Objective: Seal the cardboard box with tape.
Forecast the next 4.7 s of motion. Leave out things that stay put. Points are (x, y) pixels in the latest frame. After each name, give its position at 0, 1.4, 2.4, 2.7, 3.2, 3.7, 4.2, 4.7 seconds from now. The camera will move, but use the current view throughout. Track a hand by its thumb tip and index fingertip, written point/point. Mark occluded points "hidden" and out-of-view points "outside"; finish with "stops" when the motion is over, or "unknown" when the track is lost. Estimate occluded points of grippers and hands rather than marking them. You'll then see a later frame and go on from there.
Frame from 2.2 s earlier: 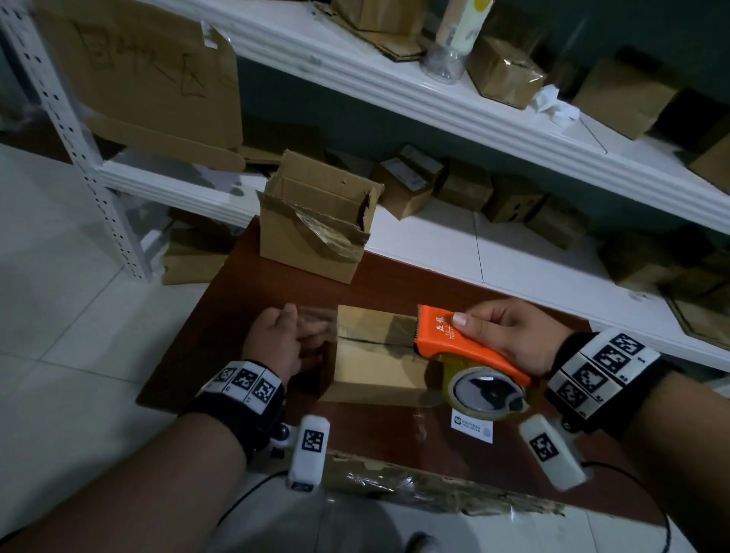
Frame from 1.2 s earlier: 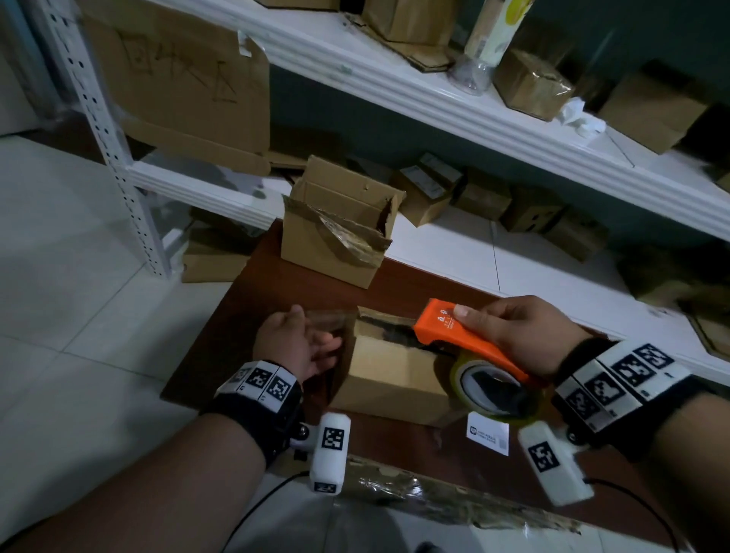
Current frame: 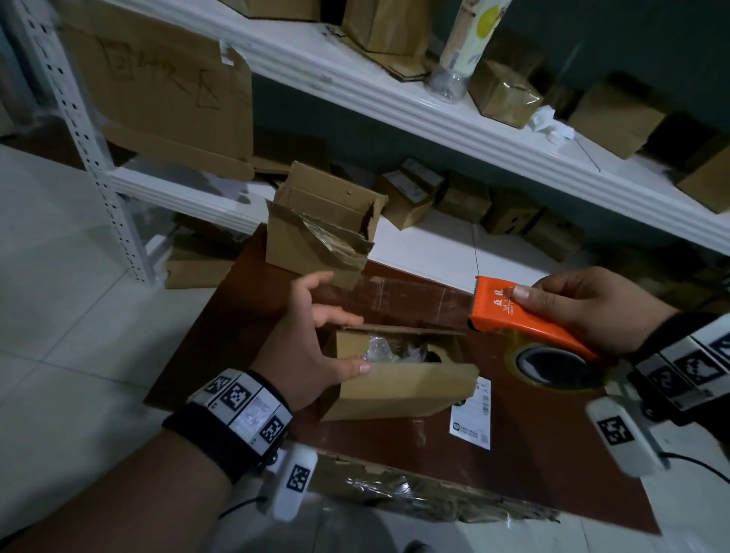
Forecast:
small cardboard box: (397, 374) (377, 368) (377, 368) (344, 362) (343, 365) (358, 369) (384, 385) (409, 402)
orange tape dispenser with tape roll: (534, 333) (460, 348) (454, 351) (414, 352) (411, 352) (425, 381) (423, 383) (449, 397)
left hand: (369, 368)/(331, 281) (319, 307)/(321, 335) (312, 344)/(290, 364) (306, 276)/(293, 277) (339, 327)/(309, 295) (352, 327)/(333, 306) (388, 325)/(366, 297) (411, 335)/(383, 324)
right hand: (515, 283)/(517, 316) (443, 331)/(459, 334) (434, 336)/(452, 344) (399, 333)/(423, 343) (395, 334)/(419, 344) (420, 355)/(437, 379) (429, 362)/(431, 372) (453, 375)/(461, 391)

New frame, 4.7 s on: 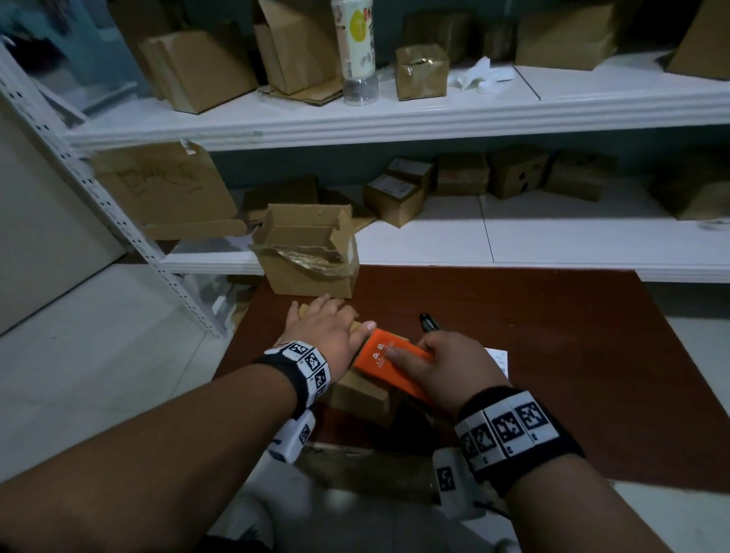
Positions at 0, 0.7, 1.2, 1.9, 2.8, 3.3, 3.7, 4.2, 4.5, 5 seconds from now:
small cardboard box: (356, 382) (364, 374) (371, 374) (360, 370) (356, 369) (356, 367) (354, 367) (353, 367) (352, 366) (352, 360)
orange tape dispenser with tape roll: (396, 369) (445, 384) (453, 390) (450, 393) (483, 403) (446, 403) (444, 418) (462, 356) (450, 350) (482, 368)
left hand: (369, 322)/(355, 319) (372, 323)/(350, 329) (381, 330)/(351, 327) (417, 353)/(383, 335) (417, 353)/(381, 347) (415, 354)/(381, 342) (414, 353)/(380, 343) (400, 329)/(381, 346) (398, 329)/(381, 344) (397, 318)/(388, 331)
right hand: (388, 348)/(415, 363) (433, 357)/(461, 376) (443, 368)/(480, 392) (438, 368)/(465, 389) (474, 382)/(494, 395) (428, 383)/(464, 389) (429, 390)/(460, 385) (463, 363)/(473, 352) (447, 376)/(463, 361) (435, 312)/(429, 340)

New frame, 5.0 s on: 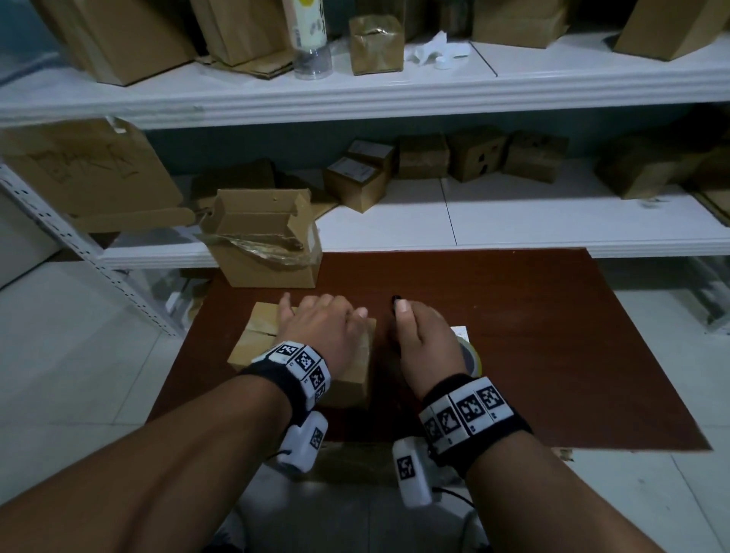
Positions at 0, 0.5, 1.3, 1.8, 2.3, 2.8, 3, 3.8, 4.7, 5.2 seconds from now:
small cardboard box: (315, 353) (308, 351) (299, 351) (296, 352) (307, 349) (318, 348) (318, 343) (314, 345) (321, 345) (307, 346)
left hand: (361, 306)/(353, 320) (263, 257)/(269, 268) (266, 302)/(265, 315) (268, 306)/(268, 323) (272, 302)/(270, 326) (267, 296)/(254, 308) (309, 312)/(250, 301) (255, 311)/(262, 324) (293, 310)/(259, 301) (268, 324)/(215, 301)
right hand: (399, 298)/(395, 328) (376, 294)/(380, 297) (333, 320)/(369, 314) (303, 323)/(384, 296) (340, 315)/(375, 293) (370, 306)/(368, 299) (375, 305)/(370, 308) (376, 304)/(372, 306) (375, 306)/(374, 308) (375, 318)/(377, 337)

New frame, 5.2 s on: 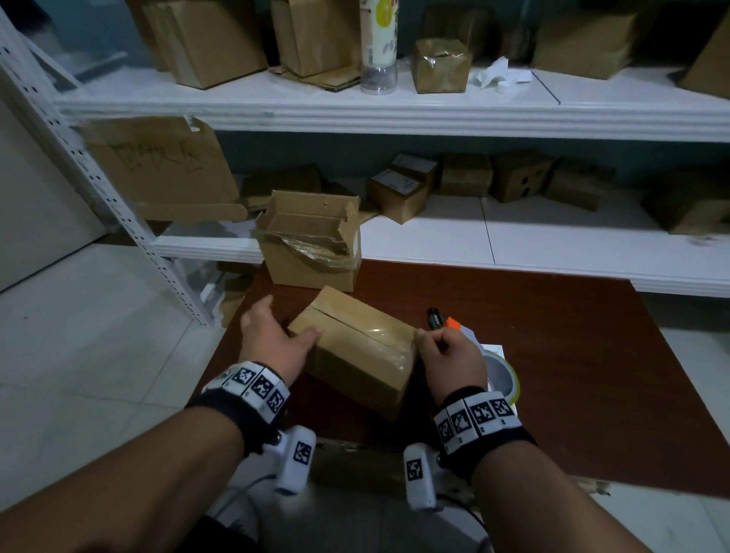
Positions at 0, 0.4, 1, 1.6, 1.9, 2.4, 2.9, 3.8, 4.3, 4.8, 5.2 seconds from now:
small cardboard box: (355, 348) (353, 343) (363, 334) (362, 331) (364, 332) (356, 328) stops
orange tape dispenser with tape roll: (487, 365) (487, 365) (459, 352) (459, 347) (457, 327) (418, 344) (408, 351) (407, 351) (425, 345) (439, 349) (446, 348)
left hand: (319, 322)/(270, 295) (335, 339)/(316, 310) (379, 367)/(355, 299) (370, 380)/(365, 306) (378, 333)/(363, 287) (384, 303)/(390, 320) (373, 312)/(379, 323) (360, 316)/(362, 333) (336, 303)/(340, 319) (315, 297)/(322, 310) (311, 293)/(318, 306)
right hand: (422, 328)/(421, 346) (388, 352)/(401, 376) (447, 348)/(465, 345) (458, 363)/(476, 342) (469, 332)/(478, 322) (416, 343)/(437, 335) (410, 358)/(427, 332) (411, 359)/(415, 323) (426, 351)/(432, 321) (439, 354)/(443, 325) (443, 354)/(450, 325)

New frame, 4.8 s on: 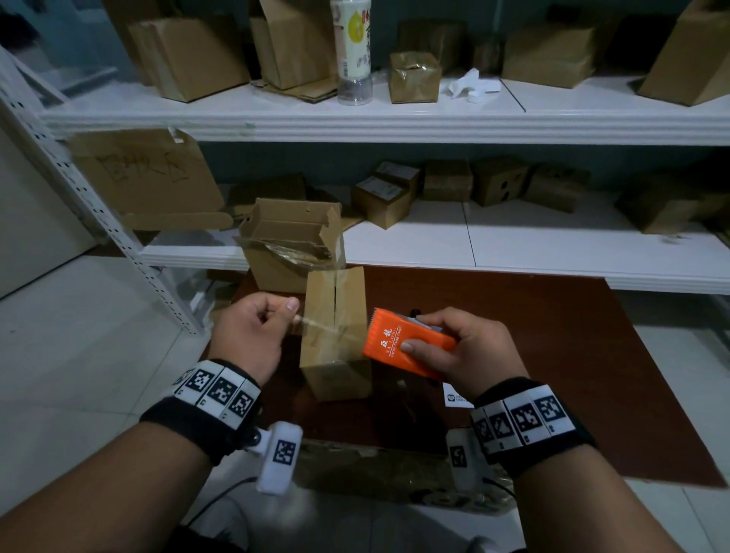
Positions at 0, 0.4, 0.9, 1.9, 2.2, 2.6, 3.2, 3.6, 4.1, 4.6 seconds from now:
orange tape dispenser with tape roll: (408, 344) (415, 344) (421, 336) (431, 357) (470, 371) stops
strip of clear tape: (331, 333) (331, 327) (349, 334) (324, 337) (317, 342) (301, 352) (328, 358) (333, 368) stops
left hand: (290, 298)/(297, 310) (286, 294)/(292, 307) (331, 311)/(334, 321) (299, 311)/(303, 306) (286, 324)/(297, 319) (280, 336)/(292, 330) (287, 365)/(285, 346) (300, 368)/(280, 359) (302, 368)/(286, 356) (317, 381)/(287, 323)
right hand: (408, 349)/(414, 322) (412, 349)/(422, 322) (415, 331)/(435, 323) (427, 358)/(449, 351) (391, 317)/(372, 325) (376, 317)/(327, 339) (368, 363)/(376, 334) (370, 369)/(382, 349) (372, 364)/(380, 346) (356, 380)/(378, 325)

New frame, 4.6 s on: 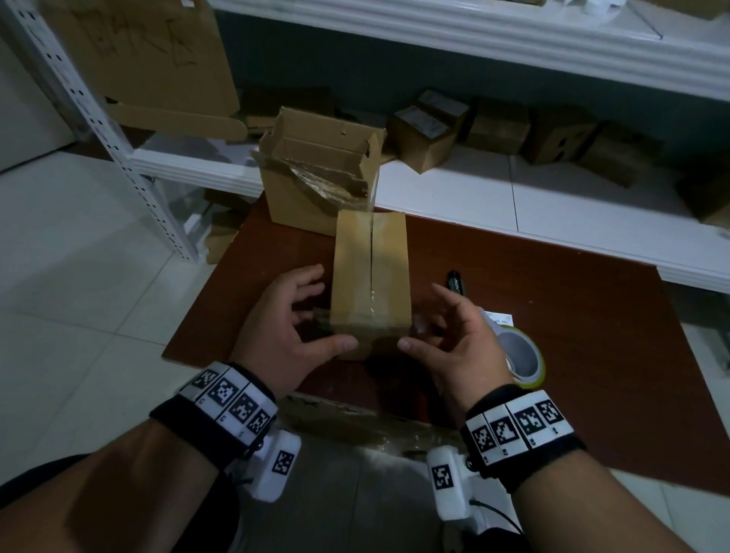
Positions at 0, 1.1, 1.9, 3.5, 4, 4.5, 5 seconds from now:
left hand: (353, 345)/(320, 269) (348, 329)/(324, 319) (333, 317)/(319, 333) (326, 268)/(331, 265) (342, 278)/(331, 254) (374, 298)/(334, 256) (384, 330)/(334, 260)
right hand: (399, 350)/(429, 287) (409, 333)/(422, 324) (415, 316)/(424, 332) unknown

